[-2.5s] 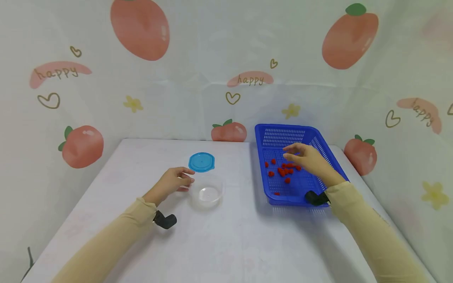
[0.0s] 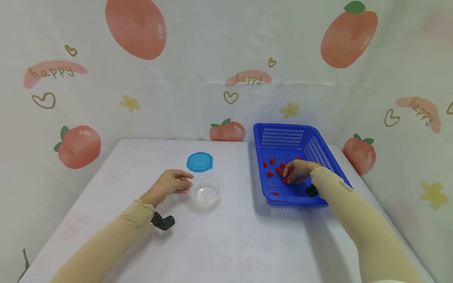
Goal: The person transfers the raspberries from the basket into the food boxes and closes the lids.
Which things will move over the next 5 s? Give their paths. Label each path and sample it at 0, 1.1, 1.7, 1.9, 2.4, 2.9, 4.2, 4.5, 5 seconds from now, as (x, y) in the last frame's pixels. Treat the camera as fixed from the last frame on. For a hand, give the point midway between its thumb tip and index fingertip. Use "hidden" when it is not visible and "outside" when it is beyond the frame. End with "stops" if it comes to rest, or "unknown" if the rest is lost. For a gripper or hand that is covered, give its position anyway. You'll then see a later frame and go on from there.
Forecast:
red raspberry: (285, 181) (281, 170) (279, 148) (278, 143) (255, 154) (230, 176) (219, 187) (218, 187) (216, 191)
right hand: (286, 182) (283, 172) (279, 150) (277, 145) (254, 156) (228, 178) (216, 189) stops

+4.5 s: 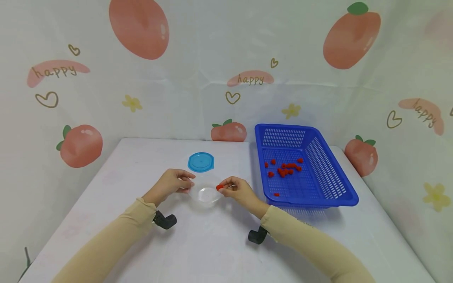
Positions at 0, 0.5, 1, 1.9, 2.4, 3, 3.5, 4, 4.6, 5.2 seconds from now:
red raspberry: (219, 187) (217, 191) (200, 192) stops
red raspberry: (271, 175) (271, 175) (271, 175) (271, 175) (271, 175) (271, 175) (271, 175) (271, 175) (270, 174) (271, 156)
right hand: (218, 190) (217, 190) (218, 191) (226, 185) (267, 147) (279, 133) (267, 157) (268, 169) (270, 176) (270, 159)

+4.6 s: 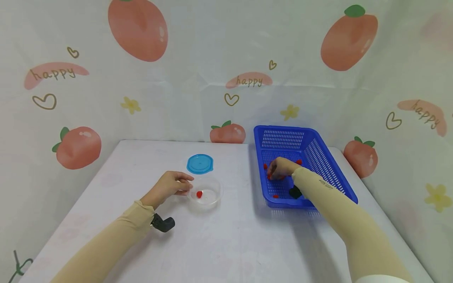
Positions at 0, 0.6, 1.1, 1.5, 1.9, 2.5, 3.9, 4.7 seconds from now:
red raspberry: (269, 176) (270, 158) (273, 144) (269, 140) (258, 144) (233, 162) (218, 188) (205, 203)
right hand: (269, 178) (269, 161) (271, 146) (268, 143) (255, 147) (231, 164) (215, 189) (216, 190)

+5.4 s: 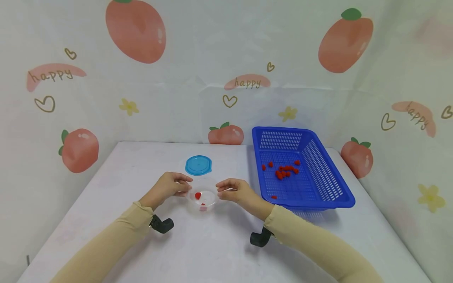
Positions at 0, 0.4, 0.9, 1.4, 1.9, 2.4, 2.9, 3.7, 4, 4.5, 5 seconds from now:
red raspberry: (287, 175) (287, 175) (287, 175) (287, 175) (287, 175) (287, 175) (287, 174) (288, 171) (288, 167) (285, 154) (278, 152)
right hand: (215, 192) (221, 185) (252, 151) (273, 144) (283, 159) (285, 170) (287, 175) (288, 173) (288, 168) (284, 154) (277, 153)

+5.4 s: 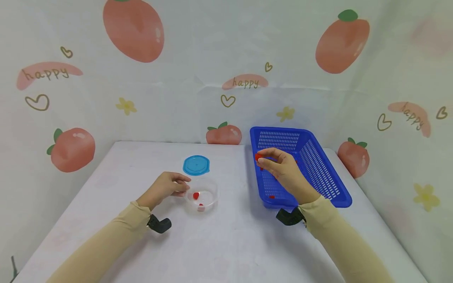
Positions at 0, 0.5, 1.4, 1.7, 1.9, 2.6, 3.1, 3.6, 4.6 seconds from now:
red raspberry: (258, 157) (231, 172) (213, 188) (212, 189) (212, 189) (212, 190) (206, 205) stops
right hand: (257, 158) (229, 173) (210, 190) (210, 191) (209, 191) (209, 191) (211, 191) (213, 189) (270, 142)

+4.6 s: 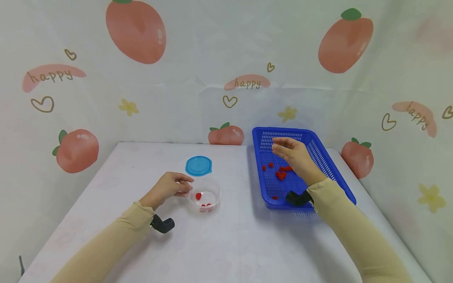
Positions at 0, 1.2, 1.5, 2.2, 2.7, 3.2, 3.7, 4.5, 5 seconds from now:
red raspberry: (283, 175) (283, 175) (283, 175) (282, 174) (282, 171) (286, 152) (282, 148) (259, 157) (237, 169)
right hand: (272, 143) (283, 168) (284, 173) (282, 176) (283, 173) (286, 154) (281, 149) (256, 159) (234, 171)

